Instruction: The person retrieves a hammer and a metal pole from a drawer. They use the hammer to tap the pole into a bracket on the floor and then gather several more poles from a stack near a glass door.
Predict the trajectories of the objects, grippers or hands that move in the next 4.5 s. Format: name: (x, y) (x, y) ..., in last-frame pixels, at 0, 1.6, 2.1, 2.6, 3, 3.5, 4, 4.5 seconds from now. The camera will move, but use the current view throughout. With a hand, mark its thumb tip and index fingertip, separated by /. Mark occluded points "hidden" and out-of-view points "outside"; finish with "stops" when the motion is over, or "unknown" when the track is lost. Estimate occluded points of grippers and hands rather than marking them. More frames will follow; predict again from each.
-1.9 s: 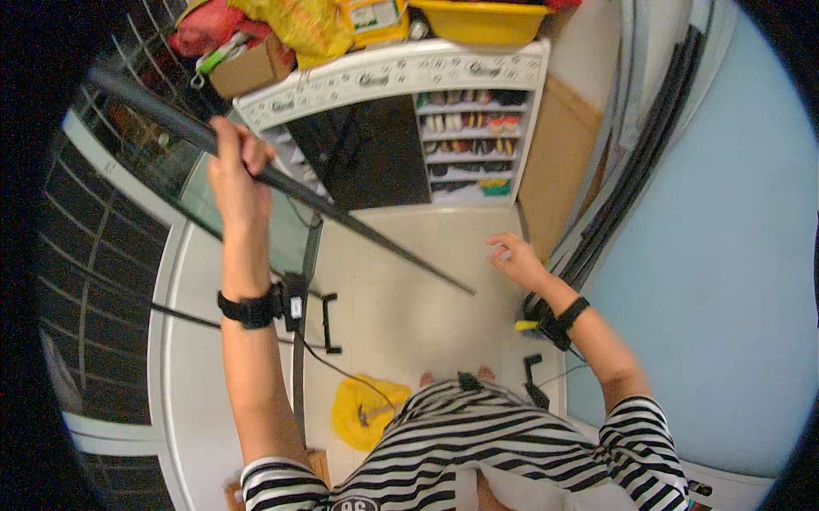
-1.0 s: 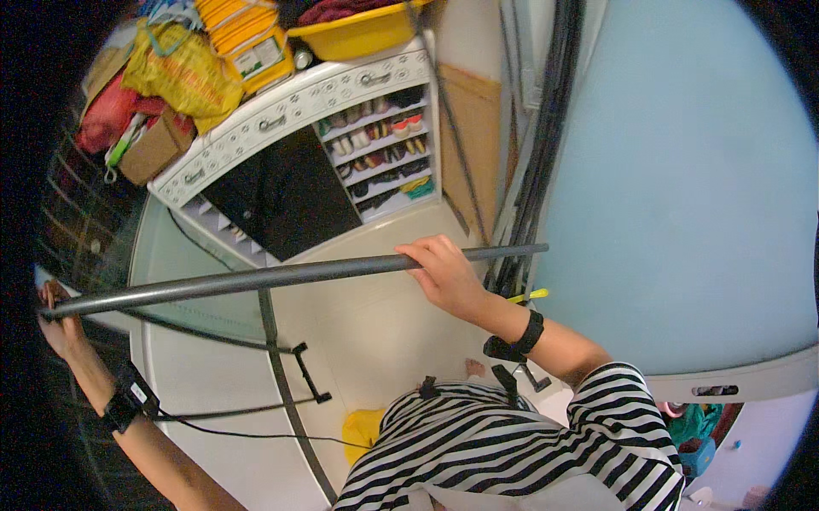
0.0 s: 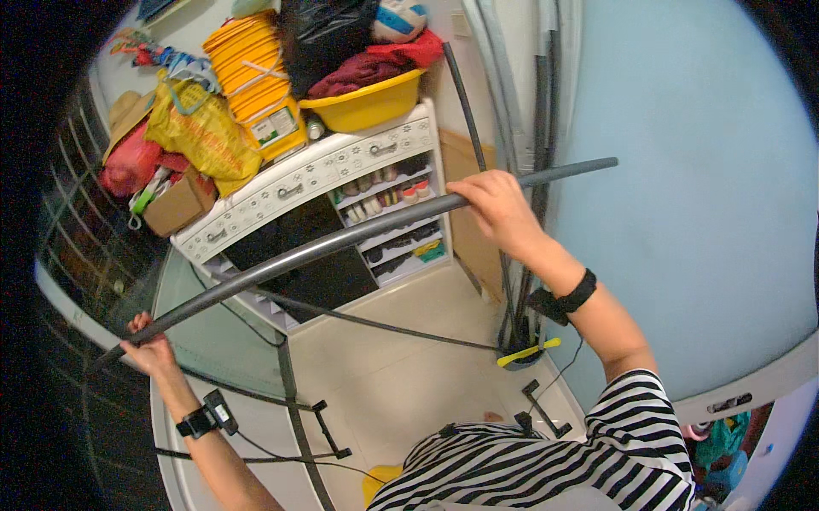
long dark grey round pole: (352, 235) (301, 203) (397, 193) (477, 193) (500, 167) (547, 184) (536, 191) (545, 211)
right hand: (472, 208)/(452, 188) (467, 208)/(453, 184) (482, 264)/(482, 247) (496, 284)/(500, 273) (512, 294)/(515, 286) (528, 269)/(531, 261) (542, 263)/(547, 261) (530, 254)/(547, 265)

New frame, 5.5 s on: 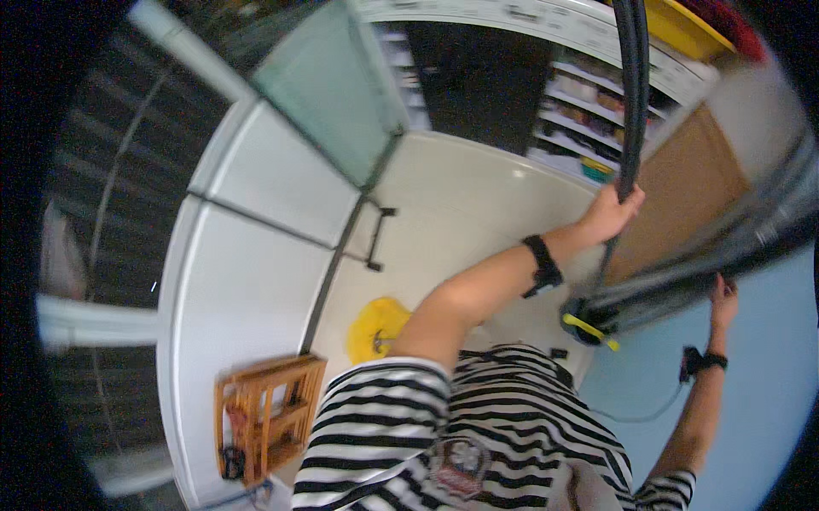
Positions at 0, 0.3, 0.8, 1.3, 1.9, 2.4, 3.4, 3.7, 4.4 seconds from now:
pair of black metal tubes: (631, 160) (718, 212) (768, 248) (777, 228) (761, 235) hidden hidden hidden hidden
left hand: (643, 193)/(638, 201) (711, 218)/(703, 220) (751, 270)/(747, 239) (759, 272)/(766, 219) (751, 266)/(760, 208) (723, 300)/(726, 282) (534, 375)/(542, 366) (516, 384)/(521, 379) (473, 372)/(476, 368)
right hand: (720, 279)/(725, 281) (718, 264)/(728, 267) (712, 269)/(723, 267) (717, 267)/(730, 261) (704, 285)/(724, 280) (651, 402)/(666, 400) (530, 442)/(532, 436) (533, 439)/(536, 436) (538, 393)/(541, 391)

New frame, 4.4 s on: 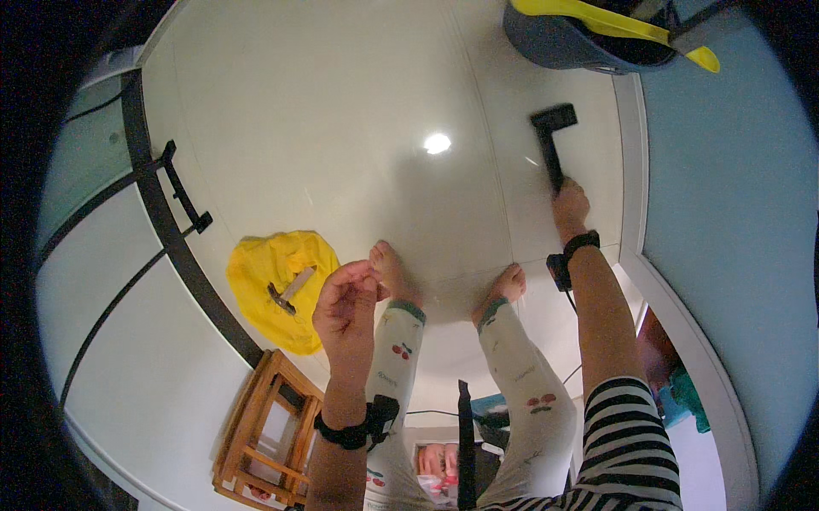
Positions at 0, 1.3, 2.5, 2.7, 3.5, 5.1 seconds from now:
black U-shaped bracket: (552, 161) (269, 120) stops
left hand: (369, 283)/(368, 270) (234, 394)/(248, 397) unknown
right hand: (557, 193)/(562, 187) (533, 285)/(542, 289) unknown

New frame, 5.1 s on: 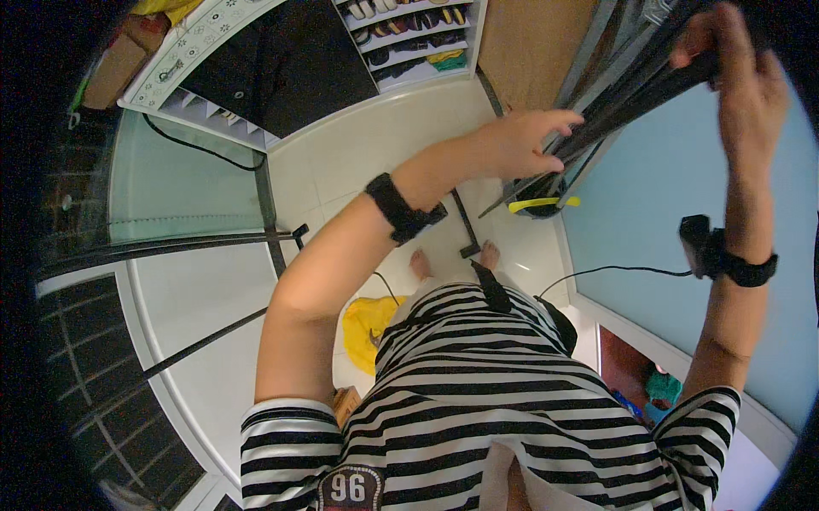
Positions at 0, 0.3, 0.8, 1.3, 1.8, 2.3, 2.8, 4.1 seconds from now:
black square metal tube: (591, 132) (530, 159) (514, 178) (516, 181) (511, 182) (512, 185) (495, 173) (182, 313)
left hand: (563, 160)/(577, 120) (533, 179)/(522, 174) (516, 196)/(511, 187) (521, 196)/(518, 191) (516, 197)/(513, 192) (516, 200)/(517, 193) (506, 194)/(505, 184) (207, 297)/(204, 293)

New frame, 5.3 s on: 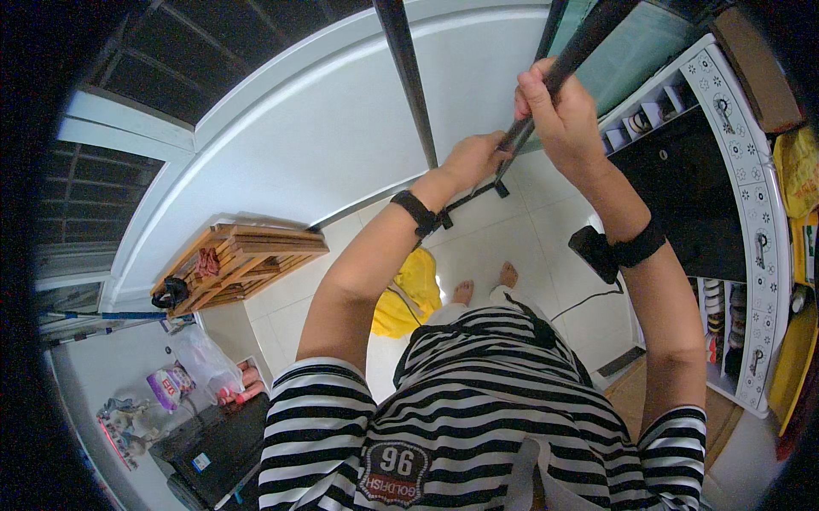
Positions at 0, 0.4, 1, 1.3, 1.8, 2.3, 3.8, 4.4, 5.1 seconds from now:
black square metal tube: (509, 141) (503, 139) (521, 107) (519, 63) outside outside outside outside (567, 31)
black square metal tube: (407, 70) (407, 70) (407, 70) (407, 70) (407, 70) (407, 70) (407, 70) (450, 164) (391, 128)
left hand: (508, 154)/(506, 146) (502, 156)/(498, 147) (516, 133)/(510, 130) (502, 134)/(498, 126) unknown
right hand: (523, 78)/(529, 87) (504, 81)/(512, 88) (528, 40)/(530, 53) (510, 54)/(509, 63) outside unknown

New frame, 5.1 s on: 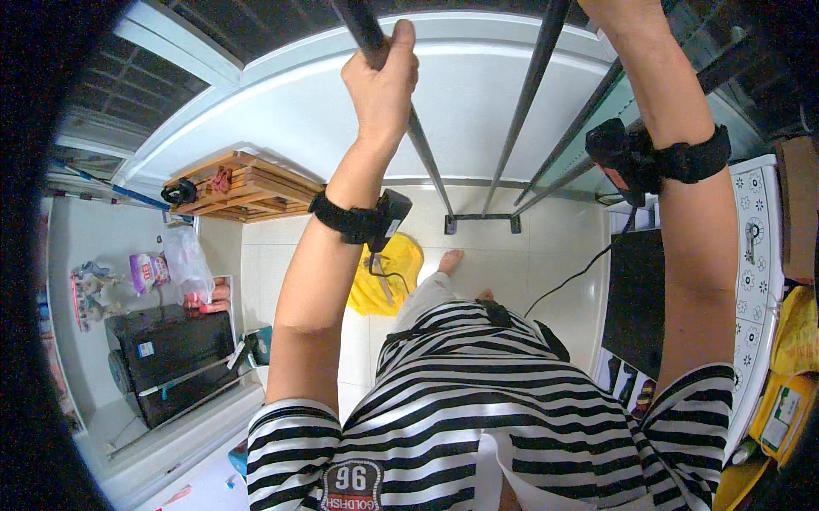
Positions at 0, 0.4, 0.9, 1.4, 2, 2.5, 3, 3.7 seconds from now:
black square metal tube: (531, 87) (543, 76) (583, 31) (585, 33) (640, 38) (640, 38) hidden hidden
black square metal tube: (412, 125) (426, 127) (403, 71) (405, 67) (472, 51) (472, 51) (472, 51) hidden
left hand: (408, 26)/(406, 67) (437, 42)/(428, 73) (436, 63)/(417, 53) (436, 23)/outside (578, 167)/(582, 145) (611, 258)/(627, 243) (619, 355)/(642, 357) (616, 507)/(634, 510)

